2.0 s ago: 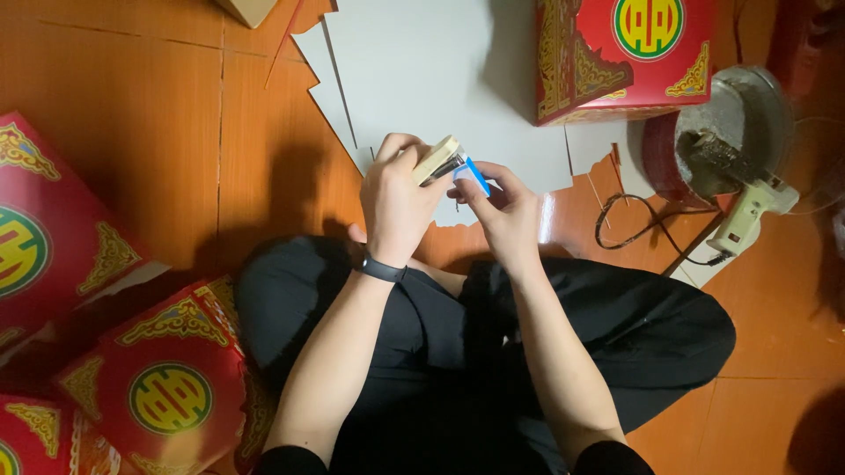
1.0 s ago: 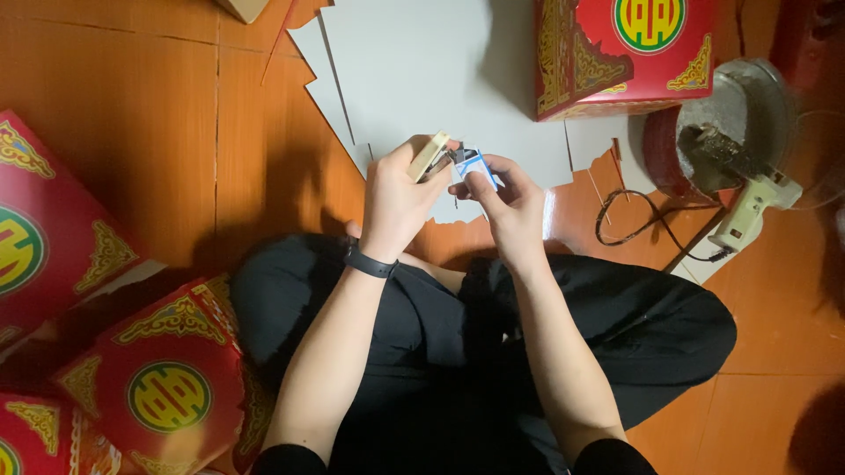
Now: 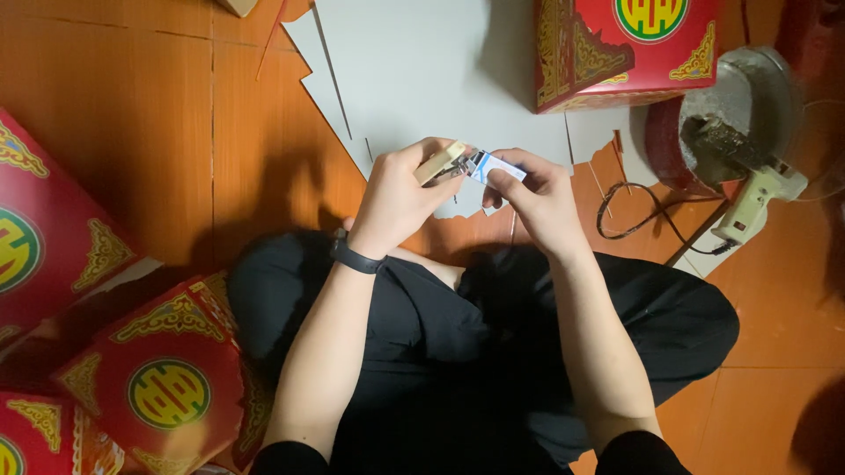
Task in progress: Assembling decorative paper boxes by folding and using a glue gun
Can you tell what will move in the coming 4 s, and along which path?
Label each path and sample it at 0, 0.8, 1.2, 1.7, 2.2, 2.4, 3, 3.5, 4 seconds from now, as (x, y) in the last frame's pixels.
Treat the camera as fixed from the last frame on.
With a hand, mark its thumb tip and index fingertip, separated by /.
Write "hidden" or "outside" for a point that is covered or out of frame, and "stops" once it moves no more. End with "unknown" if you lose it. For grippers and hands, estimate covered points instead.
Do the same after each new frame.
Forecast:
cream stapler: (442, 164) (442, 182) (418, 154) (453, 166) (490, 200) (513, 225) (532, 217) (579, 256) (521, 241)
small blue and white staple box: (496, 169) (483, 186) (497, 172) (801, 277) (687, 328) hidden hidden hidden hidden
strip of metal staples: hidden (473, 176) (454, 149) (492, 176) (520, 209) (551, 234) hidden hidden hidden
left hand: (458, 173)/(464, 155) (460, 187)/(473, 167) (446, 158)/(447, 143) (486, 176)/(475, 179) (517, 208)/(508, 206) (549, 235)/(540, 229) (537, 226)/(537, 215) (454, 164)/(514, 191) (530, 210)/(544, 240)
right hand: (491, 175)/(485, 169) (487, 187)/(469, 182) (519, 172)/(487, 153) (818, 274)/(805, 267) (713, 335)/(752, 345) (783, 287)/(763, 263) (578, 226)/(567, 208) (666, 220)/(630, 216) (559, 187)/(585, 160)

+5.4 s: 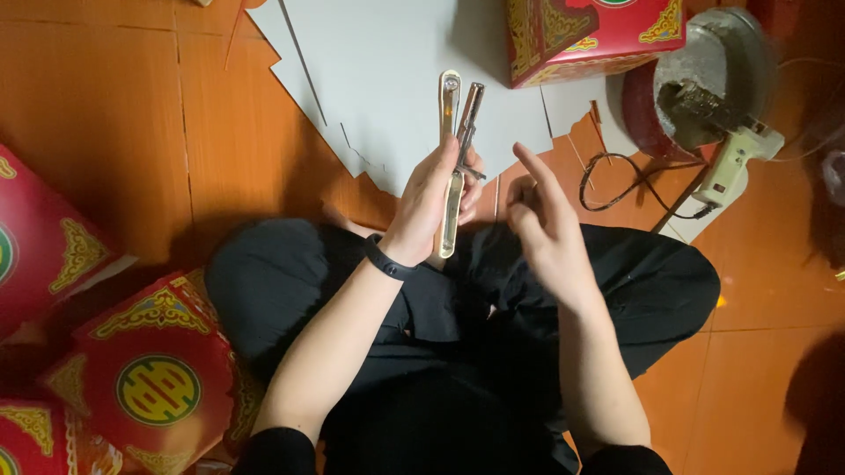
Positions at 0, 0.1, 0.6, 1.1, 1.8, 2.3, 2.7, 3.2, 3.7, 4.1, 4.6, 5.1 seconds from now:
cream stapler: (456, 172) (456, 170) (463, 178) (472, 184) (491, 230) (490, 227) (484, 217) (491, 224) stops
left hand: (452, 135)/(477, 162) (452, 133)/(474, 160) (466, 142)/(481, 170) (481, 157)/(495, 180) (512, 203)/(512, 238) (509, 196)/(518, 234) (501, 178)/(507, 210) (505, 198)/(506, 226) (507, 195)/(498, 229) (510, 193)/(508, 228) (513, 186)/(522, 216) (513, 190)/(519, 221)
right hand: (515, 210)/(515, 151) (511, 205)/(499, 168) (527, 223)/(517, 212) (574, 258)/(577, 249) (535, 209)/(520, 200) (527, 196)/(534, 181) (516, 208)/(509, 195) (527, 220)/(504, 211) (536, 215)/(516, 198) (534, 194)/(537, 182) (518, 204)/(522, 194) (518, 205)/(519, 195)

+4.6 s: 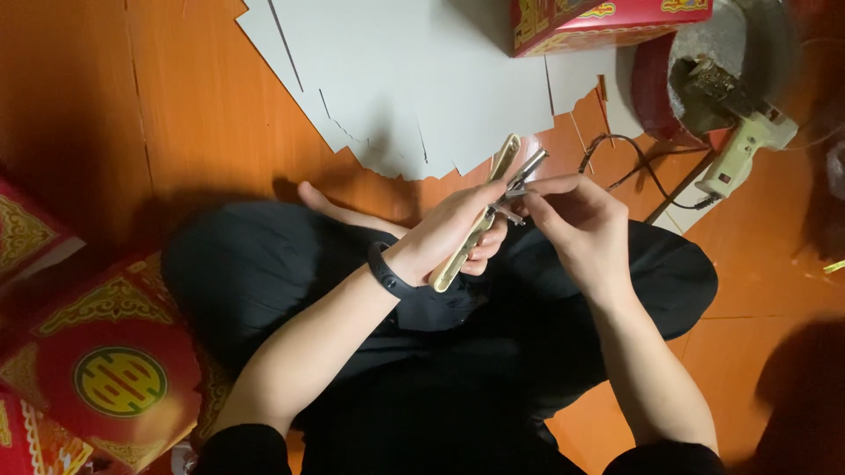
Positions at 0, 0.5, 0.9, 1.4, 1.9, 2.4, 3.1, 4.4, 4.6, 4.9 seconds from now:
cream stapler: (487, 211) (487, 213) (488, 214) (477, 210) (481, 212) (480, 211) (482, 211) (530, 182) (607, 100) (621, 8)
red decorated paper box with loose flap: (609, 18) (609, 18) (609, 18) (609, 18) (609, 18) (609, 18) (609, 18) (609, 18) (609, 18) outside
left hand: (511, 178)/(519, 209) (511, 182)/(515, 215) (512, 182)/(515, 215) (494, 176)/(504, 201) (500, 178)/(499, 213) (500, 181)/(491, 218) (505, 171)/(504, 211) (473, 157)/(478, 166) (473, 151)/(473, 145) (479, 159)/(481, 153)
right hand: (515, 196)/(521, 186) (516, 198)/(517, 187) (512, 194)/(513, 188) (514, 207)/(495, 193) (535, 208)/(507, 191) (555, 195)/(516, 175) (508, 201)/(518, 147) (497, 211)/(514, 184) (570, 115)/(592, 92) (566, 1)/outside

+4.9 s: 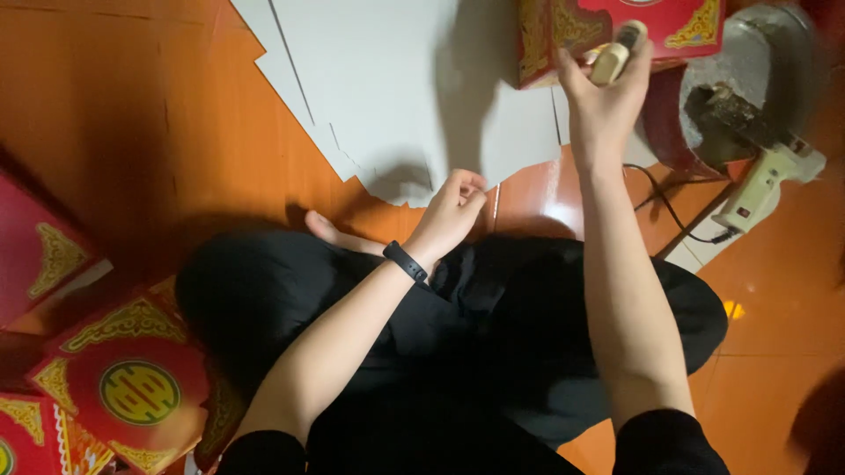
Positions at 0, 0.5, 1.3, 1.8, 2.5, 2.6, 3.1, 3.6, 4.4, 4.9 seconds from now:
cream stapler: (615, 55) (749, 207) (758, 210) (715, 227) (718, 209) (688, 204) (543, 260) (510, 229) (478, 235) (449, 247)
red decorated paper box with loose flap: (618, 29) (616, 97) (555, 185) (539, 168) (568, 163) (539, 144) (466, 215) (455, 191) (443, 182) (456, 181)
left hand: (480, 194)/(484, 187) (389, 113)/(383, 105) (434, 142)/(457, 127) (438, 146)/(442, 126) (450, 209)/(443, 185) (469, 272)/(462, 247) (494, 254)/(521, 221) (472, 216)/(475, 217) (460, 215)/(450, 219) (443, 235)/(440, 222)
right hand: (560, 49)/(606, 39) (804, 143)/(788, 149) (745, 215)/(761, 220) (687, 214)/(699, 227) (684, 200)/(705, 197) (649, 193)/(675, 189) (502, 245)/(522, 249) (467, 240)/(479, 227) (500, 244)/(449, 198) (459, 256)/(438, 192)

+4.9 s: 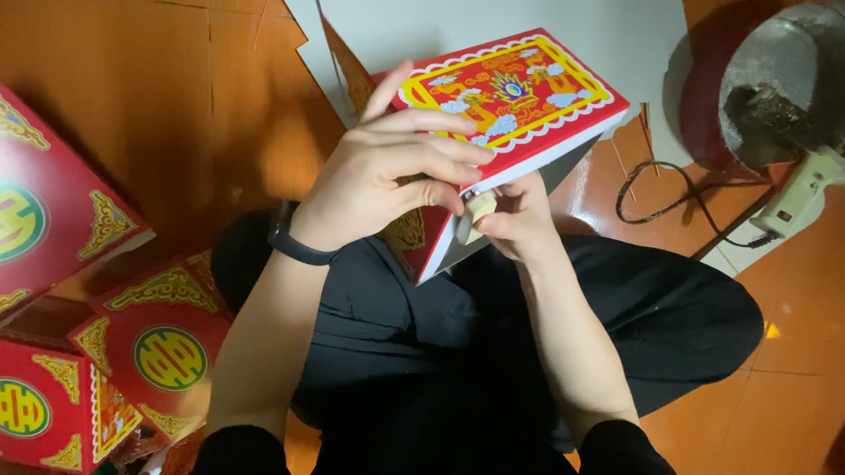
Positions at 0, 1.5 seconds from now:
cream stapler: (474, 215) (466, 300)
red decorated paper box with loose flap: (486, 139) outside
left hand: (470, 196)/(468, 180) outside
right hand: (484, 223)/(466, 161) (465, 318)/(456, 288)

